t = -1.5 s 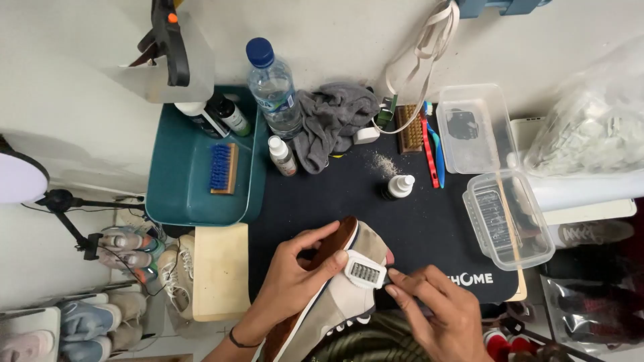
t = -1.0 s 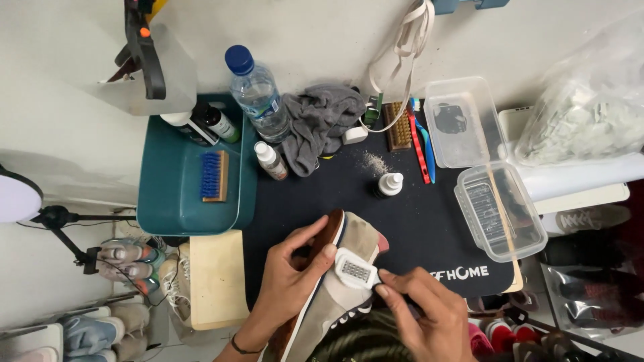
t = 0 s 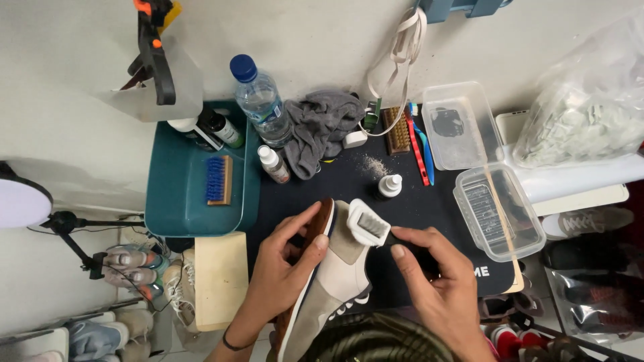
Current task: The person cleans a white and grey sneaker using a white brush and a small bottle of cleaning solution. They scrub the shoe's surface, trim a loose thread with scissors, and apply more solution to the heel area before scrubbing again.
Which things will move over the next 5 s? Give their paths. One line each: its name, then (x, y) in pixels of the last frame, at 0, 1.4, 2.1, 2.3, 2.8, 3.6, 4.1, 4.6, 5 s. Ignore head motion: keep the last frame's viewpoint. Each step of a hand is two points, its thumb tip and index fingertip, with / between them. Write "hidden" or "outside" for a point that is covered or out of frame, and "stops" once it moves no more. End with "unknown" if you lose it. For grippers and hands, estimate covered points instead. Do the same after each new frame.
white and grey sneaker: (330, 280) (312, 281) (314, 280) (313, 280) (314, 282) (313, 288) (310, 291) stops
white brush with dark handle: (373, 226) (396, 248) (383, 254) (374, 273) (368, 301) (371, 276) (374, 299) (374, 271) (365, 298)
left hand: (322, 238)/(320, 202) (350, 243)/(351, 263) (351, 244)/(356, 262) (351, 244)/(362, 255) (354, 247)/(344, 270) (352, 253)/(341, 274) (347, 255)/(363, 253) (341, 262)/(361, 252) (342, 262)/(361, 252)
right hand: (397, 248)/(392, 233) (418, 253)/(412, 249) (403, 259)/(399, 253) (396, 274)/(390, 269) (393, 297)/(383, 290) (395, 277)/(386, 271) (399, 289)/(387, 287) (402, 270)/(392, 264) (394, 289)/(383, 282)

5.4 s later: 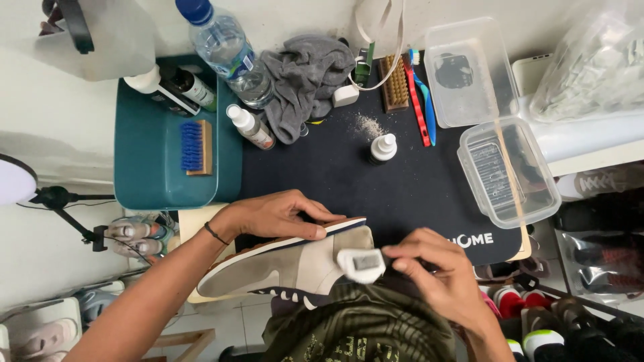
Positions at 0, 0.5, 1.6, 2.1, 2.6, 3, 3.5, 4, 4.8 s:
white and grey sneaker: (290, 264) (289, 264) (292, 265) (294, 263) (290, 262) (287, 259) (320, 260) (295, 266) (293, 266)
white brush with dark handle: (366, 263) (381, 225) (376, 261) (391, 239) (385, 236) (371, 233) (368, 221) (368, 282) (362, 265)
left hand: (325, 234)/(349, 224) (324, 233)/(347, 224) (325, 233)/(350, 225) (326, 230)/(349, 230) (322, 228)/(346, 230) (322, 227)/(345, 225) (345, 253)/(328, 201) (345, 276)/(330, 223) (346, 279)/(327, 212)
right hand: (395, 261)/(385, 252) (406, 234)/(398, 227) (400, 260)/(391, 254) (414, 246)/(404, 240) (406, 245)/(398, 238) (395, 244)/(387, 236) (390, 236)/(382, 227) (393, 277)/(383, 271) (389, 269)/(380, 259)

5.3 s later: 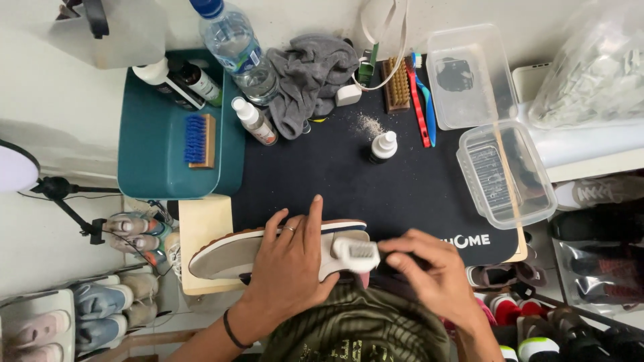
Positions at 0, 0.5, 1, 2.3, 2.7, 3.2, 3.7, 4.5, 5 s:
white and grey sneaker: (285, 255) (285, 254) (323, 248) (337, 211) (346, 207) (352, 210) (363, 209) stops
white brush with dark handle: (361, 252) (379, 227) (398, 216) (465, 269) (429, 258) (433, 247) (435, 250) (440, 234) (433, 263)
left hand: (339, 274)/(321, 201) (338, 269)/(322, 196) (328, 265)/(332, 177) (348, 251)/(341, 269) (366, 244)/(382, 245) (379, 252)/(390, 255) (393, 242)/(409, 242) (387, 242)/(408, 226) (380, 241)/(398, 256)
right hand: (389, 255)/(379, 246) (402, 241)/(394, 233) (407, 243)/(381, 232) (396, 266)/(415, 254) (411, 260)/(419, 231) (454, 277)/(452, 263) (457, 277)/(457, 265) (474, 261)/(472, 245) (468, 285)/(465, 270)

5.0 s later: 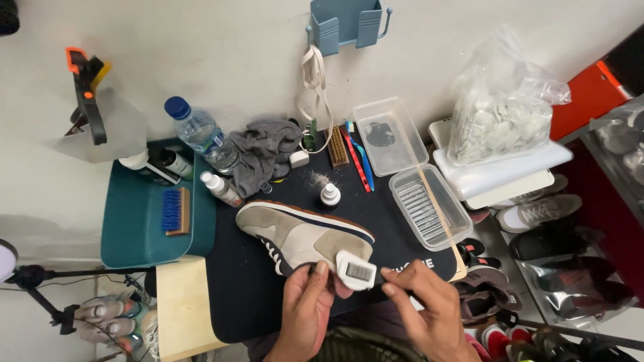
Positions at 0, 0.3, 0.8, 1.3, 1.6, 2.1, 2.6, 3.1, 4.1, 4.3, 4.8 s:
white brush with dark handle: (360, 273) (375, 244) (361, 258) (348, 275) (351, 259) (337, 284) (367, 246) (356, 261) (377, 255) (354, 280) (379, 254)
left hand: (323, 263)/(339, 275) (322, 264)/(337, 244) (330, 268)/(344, 249) (335, 280)/(348, 265) (342, 279)/(355, 262) (349, 294)/(354, 288) (343, 281)/(361, 268) (341, 283)/(357, 268) (330, 271)/(347, 252) (325, 269)/(342, 265) (332, 264)/(346, 244)
right hand: (388, 285)/(383, 274) (399, 260)/(398, 253) (385, 274)/(385, 262) (375, 285)/(371, 275) (376, 276)/(374, 264) (364, 299)/(362, 284) (391, 267)/(390, 257) (377, 280)/(378, 268) (399, 276)/(399, 264) (380, 293)/(378, 279) (399, 275)/(399, 265)

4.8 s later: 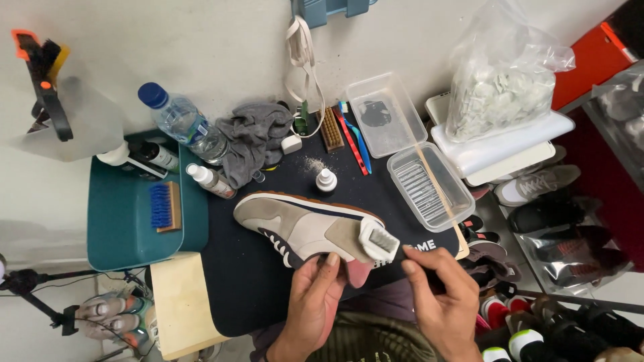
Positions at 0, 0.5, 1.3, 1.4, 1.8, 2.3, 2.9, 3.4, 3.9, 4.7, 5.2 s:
white brush with dark handle: (383, 241) (366, 261) (370, 266) (390, 234) (393, 227) (355, 259) (358, 247) (367, 232) (352, 262) (373, 252) (362, 276)
left hand: (334, 255)/(348, 233) (339, 256)/(356, 265) (332, 264)/(349, 260) (334, 264)/(350, 244) (338, 266)/(352, 247) (343, 269)/(356, 254) (347, 272)/(360, 263) (345, 271)/(356, 251) (339, 270)/(353, 251) (330, 264)/(347, 244) (327, 260)/(345, 265)
right hand: (406, 263)/(406, 252) (391, 279)/(388, 266) (397, 272)/(395, 260) (414, 250)/(414, 239) (416, 243)/(416, 235) (384, 272)/(380, 255) (385, 264)/(382, 247) (393, 244)/(392, 234) (383, 271)/(378, 255) (393, 271)/(396, 258) (387, 283)/(392, 270)

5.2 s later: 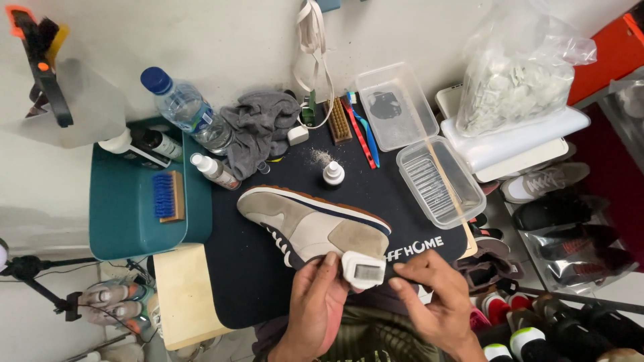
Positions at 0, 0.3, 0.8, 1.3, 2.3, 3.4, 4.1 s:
white brush with dark handle: (368, 271) (379, 265) (424, 222) (412, 211) (394, 216) (380, 227) (373, 232)
left hand: (332, 254)/(350, 259) (334, 254)/(356, 256) (330, 256)/(351, 235) (333, 257)/(352, 235) (338, 259)/(357, 241) (333, 254)/(359, 240) (335, 258)/(345, 258)
right hand: (394, 279)/(399, 266) (403, 277)/(410, 265) (439, 243)/(438, 239) (423, 238)/(419, 231) (418, 232)/(414, 248) (407, 252)/(402, 234) (399, 255)/(395, 237)

